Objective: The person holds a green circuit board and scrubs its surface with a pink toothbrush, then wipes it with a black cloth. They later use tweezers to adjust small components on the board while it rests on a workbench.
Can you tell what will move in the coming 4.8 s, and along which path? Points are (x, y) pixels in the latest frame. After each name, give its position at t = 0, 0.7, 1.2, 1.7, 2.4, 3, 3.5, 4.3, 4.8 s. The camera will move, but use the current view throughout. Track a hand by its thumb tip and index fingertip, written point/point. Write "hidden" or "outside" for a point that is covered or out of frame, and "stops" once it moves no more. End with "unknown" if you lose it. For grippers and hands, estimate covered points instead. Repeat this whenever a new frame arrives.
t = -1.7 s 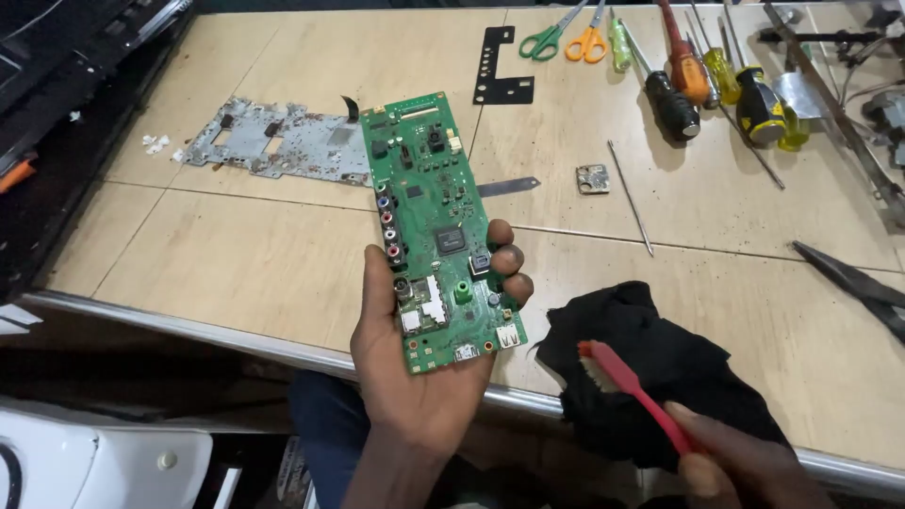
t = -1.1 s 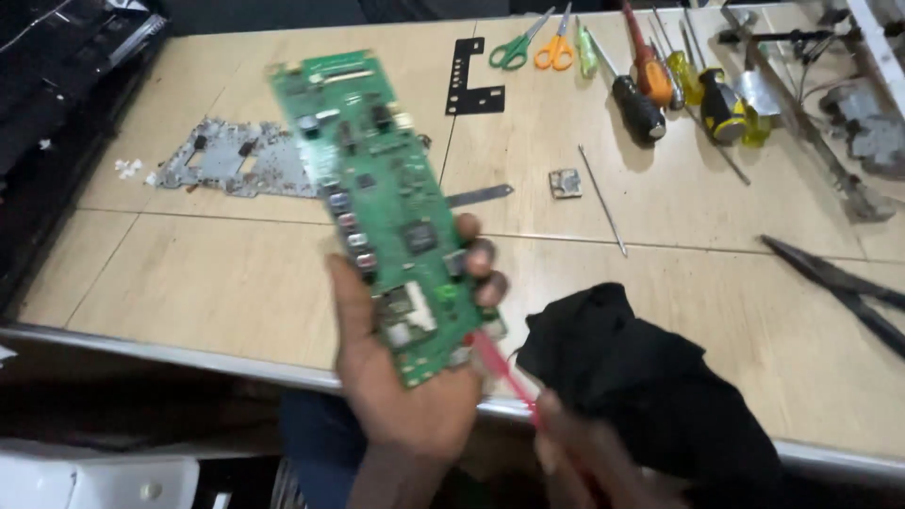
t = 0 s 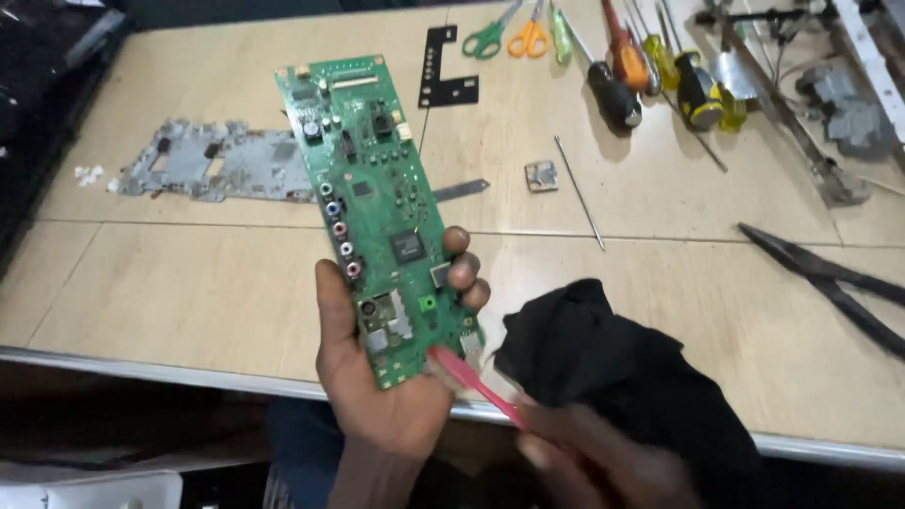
green circuit board: (378, 221) (411, 191) (422, 210) (429, 233) (431, 226) (442, 261) (439, 267) (452, 266) (458, 275)
pink toothbrush: (506, 410) (680, 352) (669, 353) (675, 357) (674, 363) (671, 354) (695, 333) (550, 309) (535, 324)
left hand: (322, 267)/(428, 217) (337, 242)/(470, 198) (341, 242)/(479, 199) (345, 245)/(495, 217) (351, 249)/(487, 219) (373, 243)/(490, 238) (378, 240)/(477, 227) (388, 247)/(489, 235) (398, 239)/(504, 248)
right hand: (517, 433)/(512, 406) (706, 403)/(697, 355) (694, 399)/(683, 359) (700, 404)/(693, 360) (699, 411)/(687, 361) (702, 407)/(682, 355) (723, 342)/(692, 322) (584, 306)/(577, 294) (561, 319)/(549, 320)

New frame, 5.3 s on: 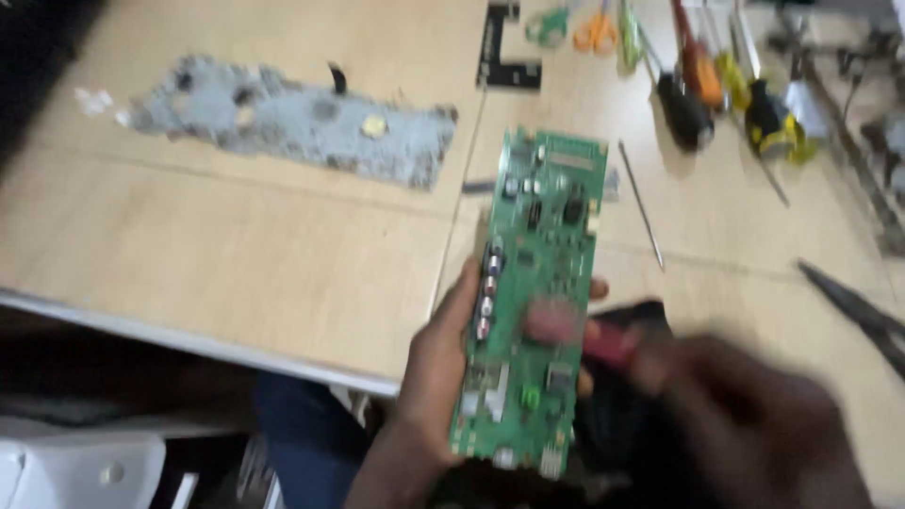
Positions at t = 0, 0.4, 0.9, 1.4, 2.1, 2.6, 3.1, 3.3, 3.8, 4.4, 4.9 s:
green circuit board: (534, 297) (531, 287) (534, 296) (549, 326) (552, 315) (562, 332) (554, 318) (542, 320) (531, 281) (537, 297) (520, 277)
pink toothbrush: (629, 348) (722, 294) (735, 334) (582, 305) (614, 226) (562, 290) (546, 312) (560, 277) (676, 229) (580, 287) (705, 119)
left hand: (474, 249)/(582, 273) (469, 252)/(585, 275) (478, 250)/(591, 280) (515, 261)/(615, 320) (508, 261)/(619, 300) (512, 268)/(622, 346) (503, 257)/(621, 332) (486, 265)/(610, 340) (482, 266)/(567, 275) (529, 243)/(562, 295) (485, 275)/(528, 236)
right hand: (669, 348)/(652, 355) (757, 329)/(728, 332) (763, 344)/(751, 319) (616, 290)/(601, 288) (623, 233)/(614, 231) (594, 253)/(574, 265) (573, 279)/(563, 287) (583, 245)/(577, 244) (702, 224)/(694, 198) (600, 268)/(571, 237) (720, 112)/(709, 105)

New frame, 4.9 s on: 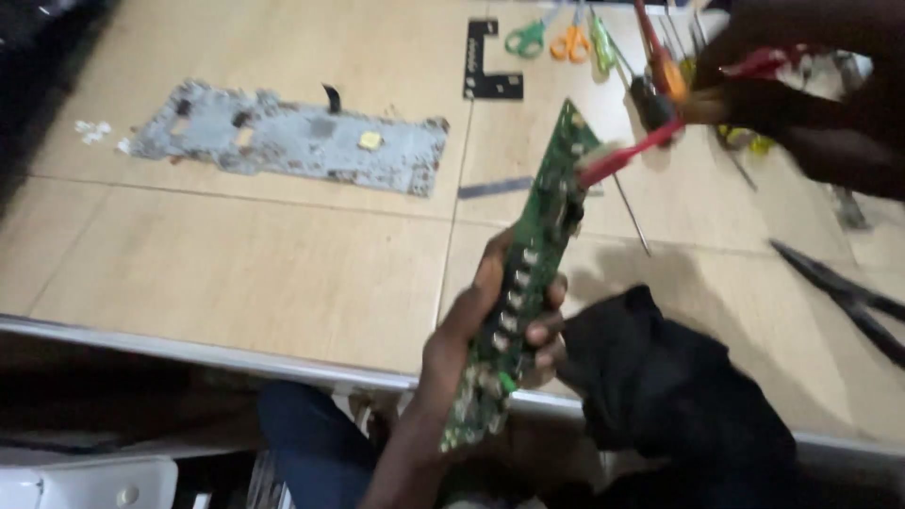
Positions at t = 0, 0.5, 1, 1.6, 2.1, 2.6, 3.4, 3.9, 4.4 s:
green circuit board: (526, 271) (526, 289) (509, 287) (479, 288) (547, 312) (501, 285) (490, 281) (497, 272) (520, 284)
pink toothbrush: (679, 124) (595, 285) (563, 301) (618, 291) (593, 303) (576, 307) (532, 331) (540, 336) (539, 362)
left hand: (495, 271)/(531, 235) (483, 278)/(544, 286) (465, 286)/(561, 302) (420, 280)/(531, 274) (505, 317)/(570, 306) (444, 285)/(539, 280) (439, 277)/(546, 284) (432, 272)/(535, 278) (458, 275)/(564, 284)
right hand: (691, 117)/(681, 112) (612, 274)/(613, 276) (576, 293)/(573, 298) (624, 279)/(620, 290) (612, 289)/(609, 304) (582, 305)/(579, 314) (554, 324)/(545, 321) (561, 332)/(554, 335) (556, 352)/(552, 347)

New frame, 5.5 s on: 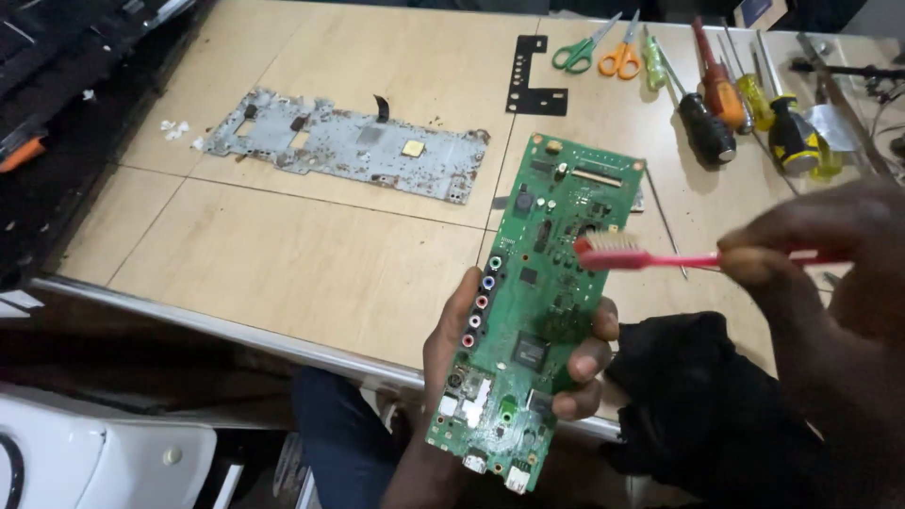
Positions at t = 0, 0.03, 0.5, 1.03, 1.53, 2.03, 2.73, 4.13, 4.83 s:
green circuit board: (536, 308) (537, 311) (550, 313) (554, 336) (581, 347) (573, 327) (597, 318) (580, 319) (566, 324)
pink toothbrush: (710, 260) (709, 268) (703, 289) (562, 334) (613, 269) (666, 284) (727, 302) (644, 279) (619, 277)
left hand: (478, 265)/(599, 275) (479, 264)/(602, 273) (471, 305)/(481, 268) (522, 271)/(630, 324) (537, 282)/(650, 311) (523, 274)/(646, 290) (602, 360)/(627, 278) (596, 356)/(594, 290) (577, 354)/(569, 262)
right hand: (731, 244)/(746, 241) (734, 247)/(745, 246) (695, 299)/(721, 268) (588, 306)/(583, 308) (624, 251)/(624, 256) unknown

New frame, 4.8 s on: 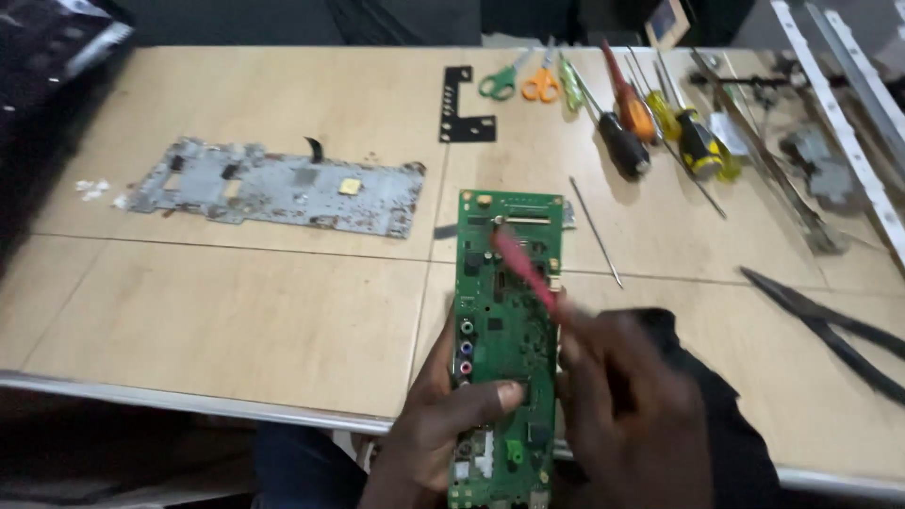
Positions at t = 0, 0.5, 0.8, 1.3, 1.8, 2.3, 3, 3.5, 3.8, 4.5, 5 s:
green circuit board: (506, 351) (489, 340) (514, 351) (539, 365) (547, 372) (542, 367) (537, 354) (520, 351) (515, 374) (512, 369) (500, 371)
pink toothbrush: (549, 300) (542, 377) (657, 297) (604, 276) (576, 280) (582, 261) (608, 230) (638, 251) (617, 286) (686, 246) (711, 265)
left hand: (515, 382)/(505, 288) (509, 375)/(516, 278) (518, 384)/(488, 260) (535, 396)/(529, 264) (551, 415)/(541, 287) (546, 414)/(542, 275) (545, 389)/(523, 266) (533, 385)/(499, 258) (528, 408)/(502, 271) (518, 423)/(511, 290) (497, 397)/(484, 272)
right hand: (570, 340)/(553, 319) (582, 406)/(554, 385) (674, 309)/(669, 297) (625, 262)/(628, 254) (604, 253)/(602, 253) (621, 214)/(616, 229) (630, 202)/(649, 205) (659, 235)/(664, 255) (639, 256)/(644, 275) (678, 261)/(692, 273) (723, 256)/(744, 266)

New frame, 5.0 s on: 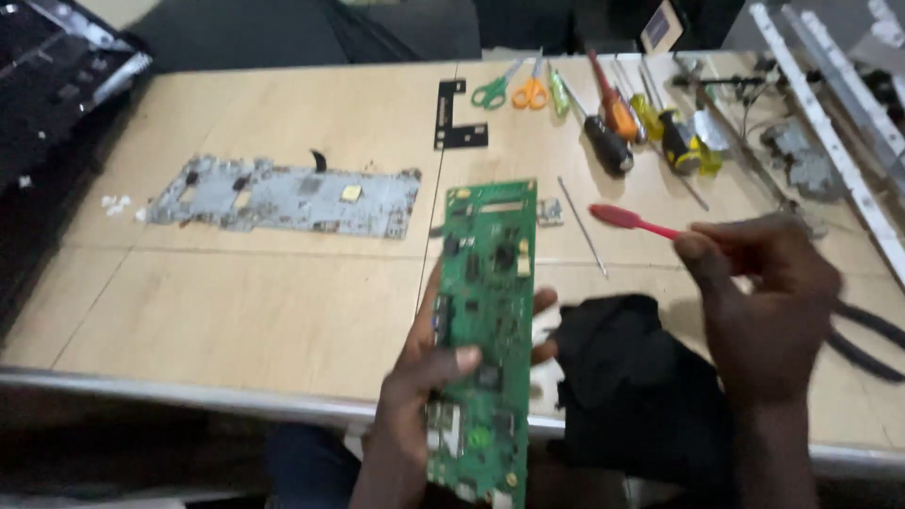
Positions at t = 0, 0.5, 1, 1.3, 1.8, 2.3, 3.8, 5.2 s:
green circuit board: (482, 336) (476, 323) (461, 334) (461, 331) (455, 332) (470, 327) (492, 337) (495, 334)
pink toothbrush: (673, 235) (651, 254) (643, 262) (653, 257) (642, 257) (618, 278) (627, 291) (627, 291)
left hand: (476, 354)/(470, 252) (468, 336)/(427, 270) (467, 345)/(461, 261) (464, 340)/(465, 258) (457, 339)/(456, 254) (466, 319)/(478, 260) (446, 273)/(533, 276) (445, 281)/(461, 279)
right hand: (692, 231)/(713, 240) (660, 253)/(674, 258) (654, 264)/(664, 265) (662, 257)/(677, 258) (656, 254)/(671, 256) (644, 285)/(629, 273) outside unknown

